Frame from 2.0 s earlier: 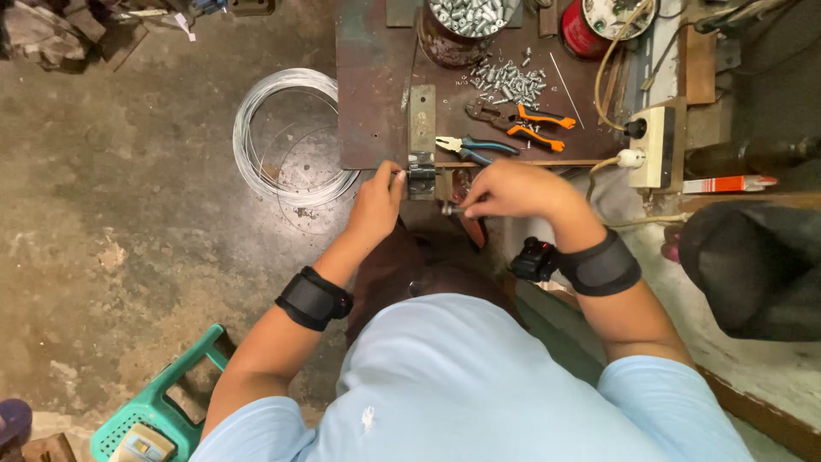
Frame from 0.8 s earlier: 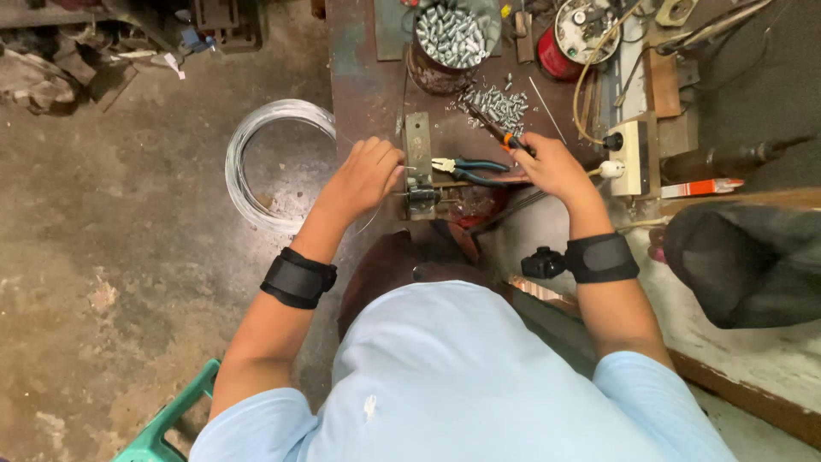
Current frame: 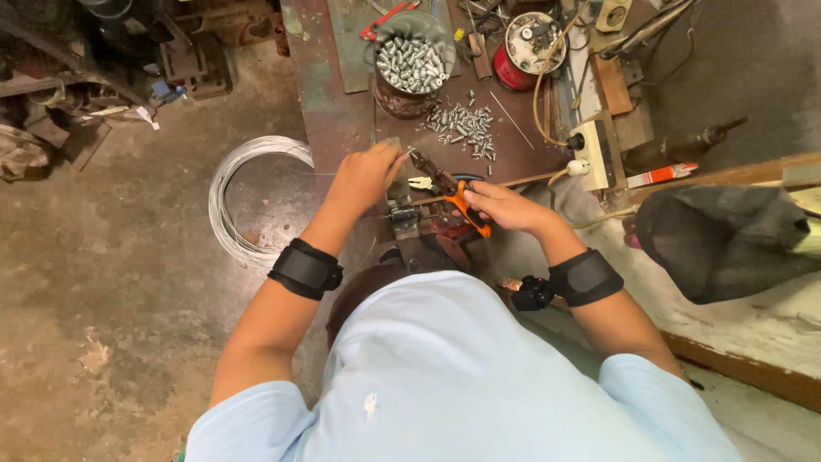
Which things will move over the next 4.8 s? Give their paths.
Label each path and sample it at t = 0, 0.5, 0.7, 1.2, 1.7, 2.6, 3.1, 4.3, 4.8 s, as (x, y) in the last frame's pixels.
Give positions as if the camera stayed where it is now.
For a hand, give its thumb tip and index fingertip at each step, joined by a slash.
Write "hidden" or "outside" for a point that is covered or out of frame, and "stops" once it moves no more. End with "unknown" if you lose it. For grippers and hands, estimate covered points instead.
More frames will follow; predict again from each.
orange-handled pliers: (454, 194) (449, 199) (458, 190) (485, 172) (480, 159) stops
thin silver wire strand: (404, 154) (406, 159) (412, 153) (450, 136) (387, 171) (380, 223) (388, 220) stops
metal winding crank: (434, 216) (434, 216) (434, 216) (434, 216) (434, 216) (425, 217) (421, 184) (427, 223) (425, 249)
left hand: (405, 158)/(396, 158) (404, 163)/(395, 164) (412, 160)/(402, 160) (447, 142)/(437, 141) (386, 176)/(383, 173) (385, 222)/(375, 227) (391, 221)/(391, 227) (385, 226)/(391, 217) (386, 222)/(390, 215)
right hand: (467, 194)/(460, 204) (462, 192)/(447, 196) (460, 204)/(454, 202) (471, 187)/(483, 184) (480, 176)/(486, 167) (426, 219)/(429, 217) (430, 179)/(429, 171) (433, 229)/(433, 227) (437, 269)/(430, 254)

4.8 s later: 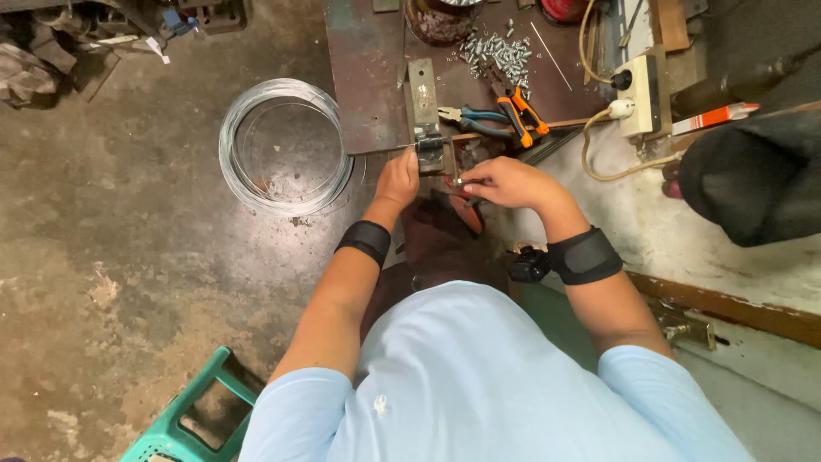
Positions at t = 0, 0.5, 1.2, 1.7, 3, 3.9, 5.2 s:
orange-handled pliers: (512, 103) (512, 103) (512, 103) (512, 103) (514, 90) (497, 116) (480, 122)
thin silver wire strand: (412, 148) (410, 144) (417, 141) (419, 142) (399, 111) (450, 63) (462, 62)
metal winding crank: (457, 175) (457, 106) (459, 147) (463, 163) (462, 143) stops
left hand: (413, 154)/(416, 150) (412, 151)/(414, 149) (418, 144)/(416, 153) (420, 144)/(417, 152) (397, 115)/(394, 111) (446, 69)/(445, 66) (460, 65)/(459, 63)
right hand: (469, 195)/(461, 181) (473, 102)/(467, 98) (465, 146)/(459, 139) (475, 171)/(468, 170) (505, 111)/(514, 98) (521, 115)/(503, 118) (485, 134)/(474, 129)

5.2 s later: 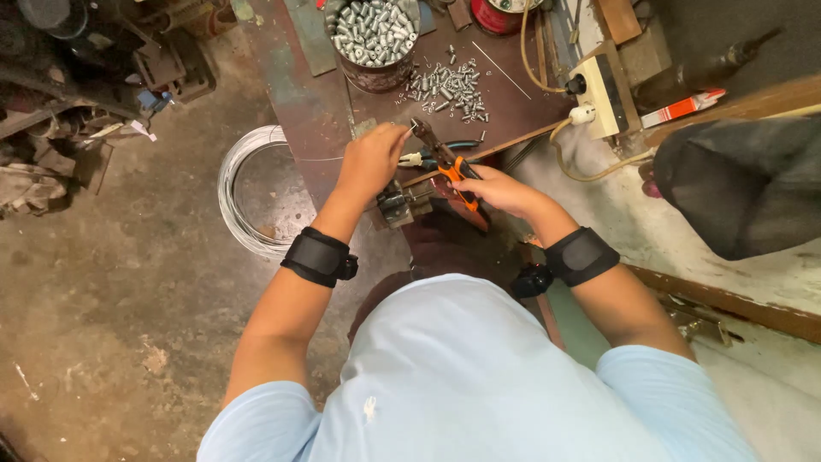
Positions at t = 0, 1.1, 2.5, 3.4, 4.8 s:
orange-handled pliers: (450, 167) (458, 151) (477, 143) (485, 147) (485, 147)
thin silver wire strand: (409, 131) (407, 138) (387, 170) (98, 255) (384, 217)
left hand: (407, 136)/(406, 131) (404, 146)/(402, 140) (385, 173)/(378, 170) (102, 255)/(129, 241) (388, 219)/(394, 229)
right hand: (456, 185)/(445, 176) (464, 170)/(466, 136) (478, 161)/(481, 144) (443, 188)/(437, 170) (431, 195)/(433, 182)

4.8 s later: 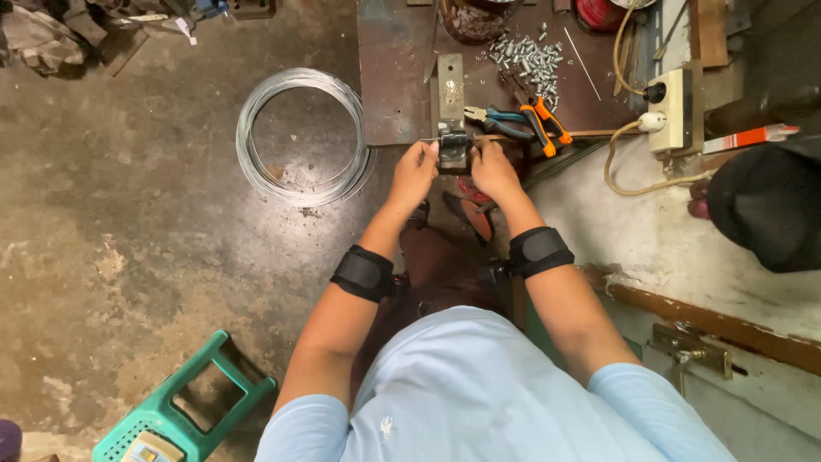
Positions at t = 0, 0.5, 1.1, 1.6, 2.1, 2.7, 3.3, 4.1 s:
orange-handled pliers: (539, 113) (539, 113) (539, 113) (539, 113) (539, 113) (534, 100) (544, 96) (555, 95)
blue-handled pliers: (498, 121) (498, 121) (497, 118) (496, 117) (494, 91) (497, 97) stops
metal winding crank: (473, 145) (475, 118) (477, 109) (472, 113) (472, 113) (472, 113) (472, 113) (472, 129)
right hand: (474, 148)/(478, 140) (482, 112)/(481, 109) (481, 104)/(485, 97) (490, 131)/(503, 100) (487, 105)/(505, 86) (522, 110)/(539, 91) (534, 105)/(550, 85) (478, 126)/(478, 115)

